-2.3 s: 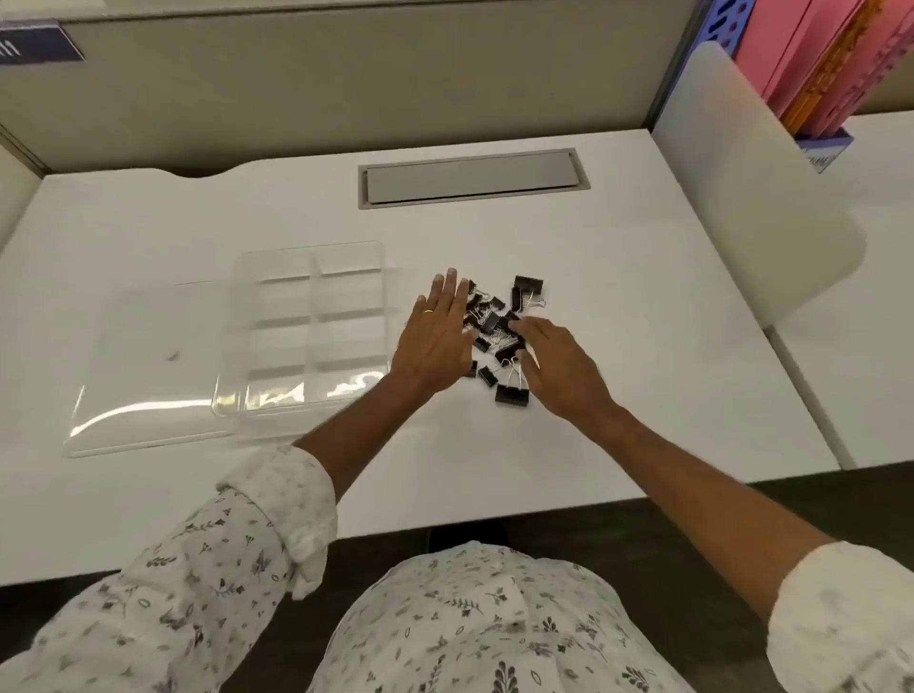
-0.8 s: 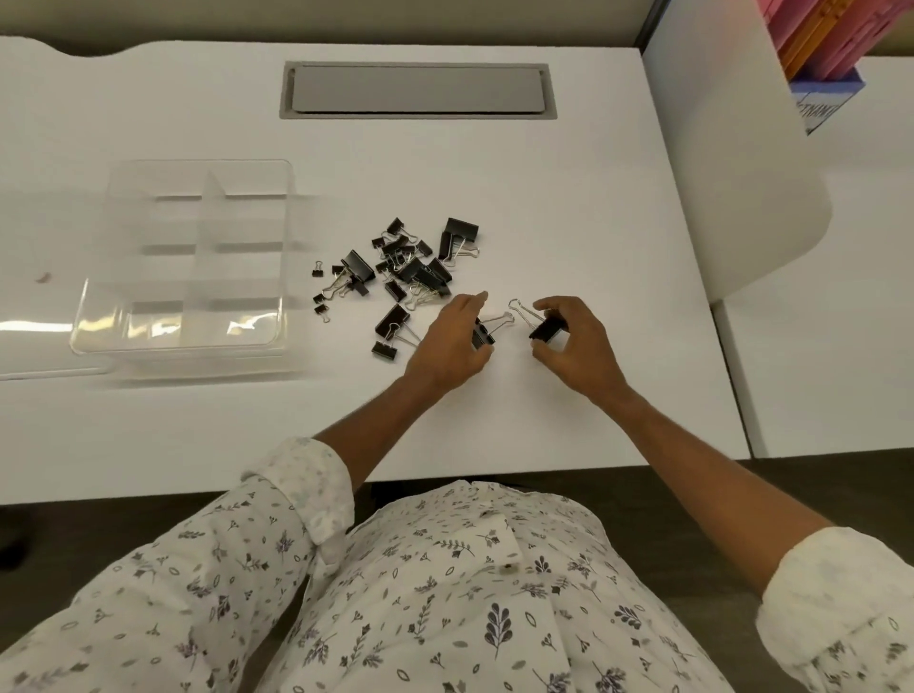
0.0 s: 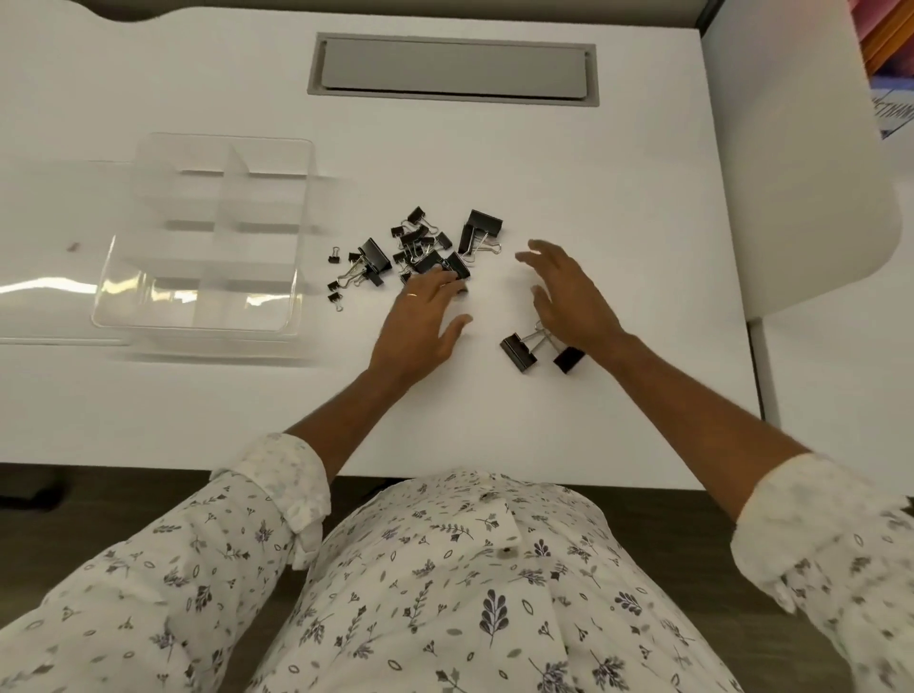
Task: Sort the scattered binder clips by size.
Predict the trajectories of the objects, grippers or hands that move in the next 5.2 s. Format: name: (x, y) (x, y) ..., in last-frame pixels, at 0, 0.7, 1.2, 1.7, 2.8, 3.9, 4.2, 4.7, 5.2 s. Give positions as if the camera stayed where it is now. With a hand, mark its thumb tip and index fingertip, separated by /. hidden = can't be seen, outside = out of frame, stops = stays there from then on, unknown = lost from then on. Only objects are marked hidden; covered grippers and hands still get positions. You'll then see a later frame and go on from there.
large black binder clip: (484, 223) (482, 251) (552, 271) (576, 300) hidden (573, 304) stops
large black binder clip: (403, 318) (403, 318) (403, 318) (403, 318) hidden (402, 312) (443, 329) (486, 352) (553, 386)
large black binder clip: (374, 256) (374, 256) (374, 256) (374, 256) (374, 256) (374, 256) (374, 256) (376, 254) (364, 236)
left hand: (461, 316)/(452, 284) (439, 288)/(431, 273) (457, 241)/(443, 249) (539, 285)/(530, 289) (429, 307)/(430, 293) (367, 308)/(370, 293) (364, 294)/(365, 273) (368, 253)/(370, 244) (362, 231)/(361, 214)
right hand: (540, 289)/(520, 254) (476, 272)/(469, 239) (569, 290)/(537, 278) (589, 319)/(568, 271) (521, 318)/(519, 287) (413, 349)/(409, 306) (427, 351)/(441, 312) (466, 356)/(484, 346) (561, 377)/(568, 367)

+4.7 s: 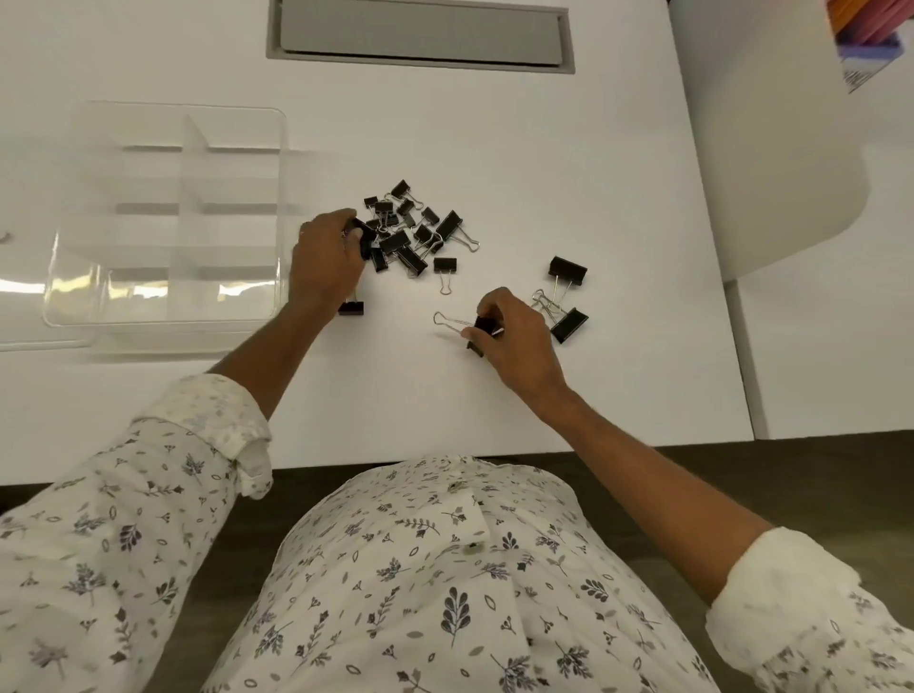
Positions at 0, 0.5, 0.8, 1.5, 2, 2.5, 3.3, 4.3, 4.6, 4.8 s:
large black binder clip: (487, 326) (553, 355) (569, 334) (558, 314) (601, 299) (597, 295) hidden (601, 310) stops
large black binder clip: (358, 231) (347, 212) (454, 198) (400, 198) (474, 214) (520, 258) (525, 279) (532, 284) stops
medium-large black binder clip: (448, 224) (448, 224) (448, 224) (448, 224) (448, 224) (448, 224) (448, 224) (438, 238) (435, 242) (442, 241)
medium-large black binder clip: hidden hidden hidden hidden hidden (404, 242) (404, 242) (394, 245) stops
left hand: (354, 230)/(352, 220) (346, 206)/(343, 188) (444, 197)/(437, 187) (387, 200)/(387, 187) (475, 221)/(461, 210) (529, 274)/(517, 252) (522, 320)/(519, 294) (393, 270)/(394, 242) (395, 274)/(391, 233) (396, 265)/(397, 238)
right hand: (466, 331)/(484, 320) (561, 347)/(566, 336) (575, 327)/(589, 312) (569, 301)/(572, 285) (603, 288)/(599, 274) (595, 297)/(597, 277) (553, 321)/(553, 285) (470, 254)/(437, 225) (437, 261)/(429, 240) (441, 258)/(438, 238)

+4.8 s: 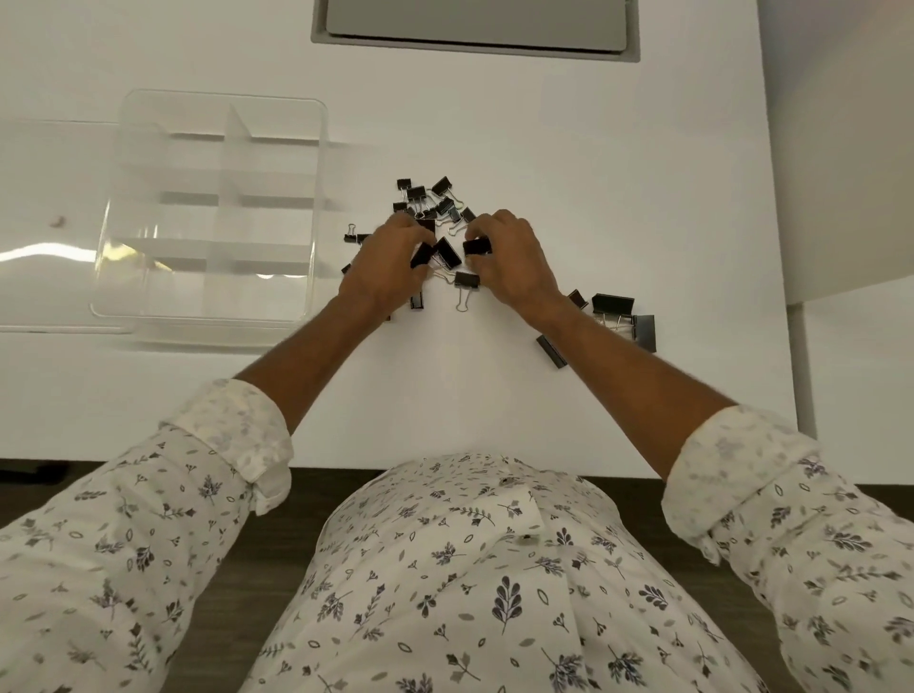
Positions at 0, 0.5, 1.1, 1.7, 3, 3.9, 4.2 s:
medium-large black binder clip: (477, 246) (580, 216) (611, 220) hidden (599, 225) stops
medium-large black binder clip: (423, 254) (424, 223) (550, 244) stops
medium-large black binder clip: (447, 253) (447, 253) (447, 253) (447, 253) (507, 235) (589, 260) (589, 260)
left hand: (428, 269)/(430, 240) (435, 236)/(418, 225) (565, 226)/(544, 225) (441, 246)/(442, 220) (430, 304)/(410, 256) (417, 293)/(381, 258) (423, 293)/(376, 259)
right hand: (475, 263)/(473, 242) (582, 218)/(596, 210) (608, 217)/(622, 217) (573, 231)/(574, 222) (507, 254)/(513, 234) (481, 242)/(430, 209) (472, 222)/(423, 210)

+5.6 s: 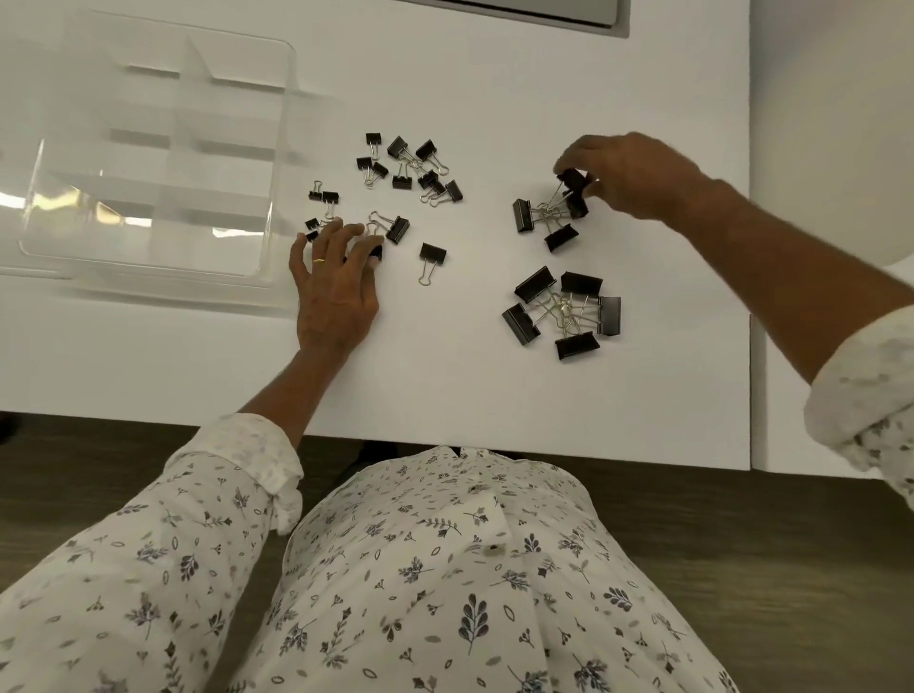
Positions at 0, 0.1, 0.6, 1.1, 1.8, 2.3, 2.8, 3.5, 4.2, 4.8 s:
medium-large black binder clip: (573, 180) (571, 175) (534, 185) stops
medium black binder clip: (433, 254) (433, 254) (433, 254) (440, 265) (449, 318) (442, 330) stops
medium black binder clip: (376, 251) (376, 251) (376, 251) (370, 254) (390, 330) (402, 338) stops
medium black binder clip: hidden hidden hidden hidden (338, 264) (338, 264) (370, 287) (396, 314) stops
medium black binder clip: (397, 230) (397, 230) (397, 230) (397, 230) (397, 230) (397, 230) (435, 268) (439, 293) stops
small black binder clip: (454, 191) (454, 191) (454, 191) (454, 191) (454, 191) (454, 191) (454, 191) (454, 191) (416, 247) (409, 243)
small black binder clip: (426, 150) (426, 150) (426, 150) (426, 150) (426, 150) (426, 150) (426, 150) (426, 150) (426, 150) (447, 148)
left hand: (357, 262)/(367, 241) (360, 261)/(366, 240) (352, 260)/(358, 221) (373, 265)/(366, 224) (401, 345)/(380, 292) (361, 268)/(345, 248) (386, 299)/(375, 256) (389, 290)/(389, 261) (353, 283)/(335, 241) (352, 281)/(334, 240)
right hand: (594, 192)/(565, 169) (592, 181)/(558, 166) (566, 175)/(522, 164) (444, 281)/(429, 265) (443, 330)/(450, 307) (414, 269)/(417, 244) (438, 286)/(433, 268) (458, 253)/(440, 215) (432, 256)/(429, 243) (485, 168)/(454, 142)

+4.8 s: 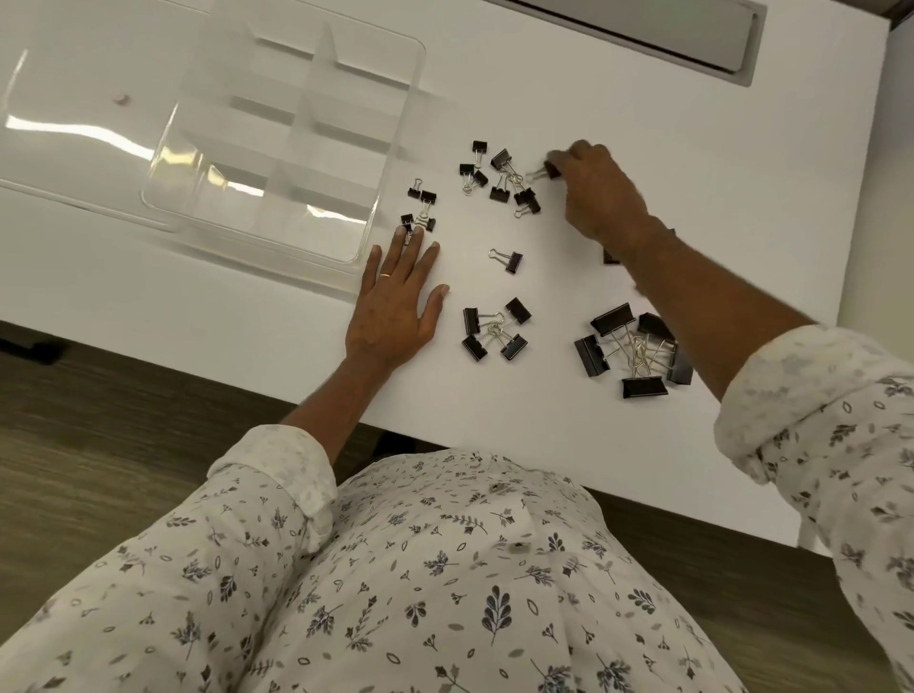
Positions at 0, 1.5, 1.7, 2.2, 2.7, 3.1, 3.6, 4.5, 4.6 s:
small black binder clip: (551, 169) (553, 265) stops
small black binder clip: (524, 197) (525, 196) (524, 180) (549, 240) (528, 239) stops
small black binder clip: (501, 160) (501, 160) (501, 160) (501, 160) (501, 160) (501, 160) (501, 160) (534, 159) (528, 210)
small black binder clip: (500, 194) (500, 194) (500, 194) (500, 194) (500, 194) (500, 194) (518, 190) hidden hidden
right hand: (585, 195)/(558, 163) (524, 202)/(533, 188) (520, 190)/(525, 175) (540, 249)/(534, 236) (566, 230)/(532, 207) (522, 191)/(512, 167) (505, 193)/(509, 175) (526, 178)/(519, 162) (515, 216)/(509, 204)

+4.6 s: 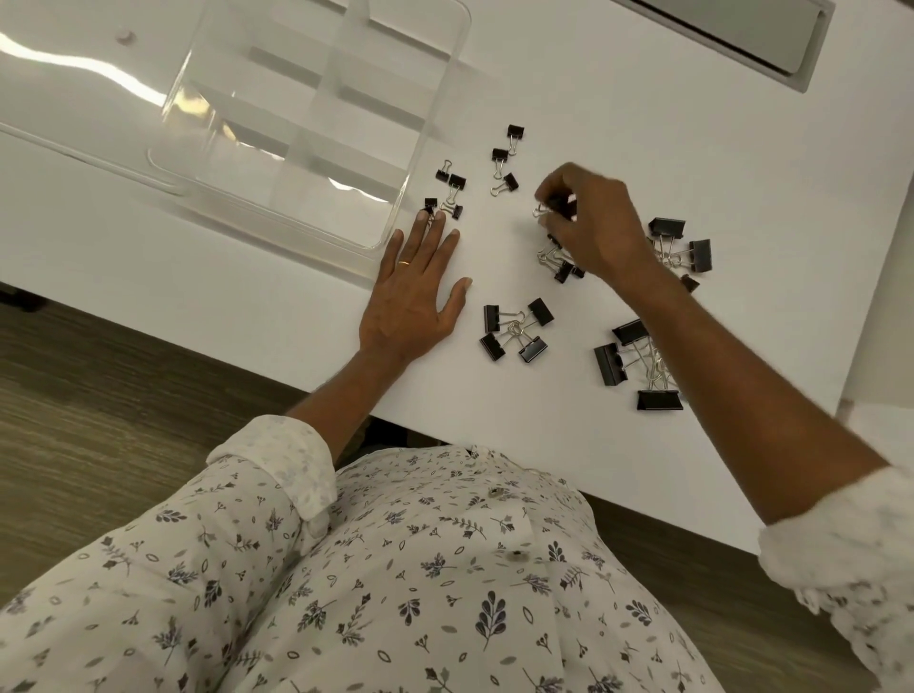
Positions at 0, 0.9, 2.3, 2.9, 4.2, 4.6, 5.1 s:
small black binder clip: (561, 207) (583, 256) (528, 252) stops
small black binder clip: (556, 211) (556, 211) (556, 211) (537, 181) (546, 176) hidden hidden
left hand: (459, 273)/(444, 227) (459, 275)/(445, 228) (458, 274)/(444, 227) (453, 272)/(446, 225) (448, 271)/(440, 245) (454, 272)/(447, 246) (448, 273)/(450, 248)
right hand: (549, 213)/(544, 199) (573, 272)/(574, 251) (532, 269)/(519, 240) (523, 190)/(528, 151) (468, 195)/(448, 184) (531, 197)/(518, 188) (530, 198)/(548, 195)

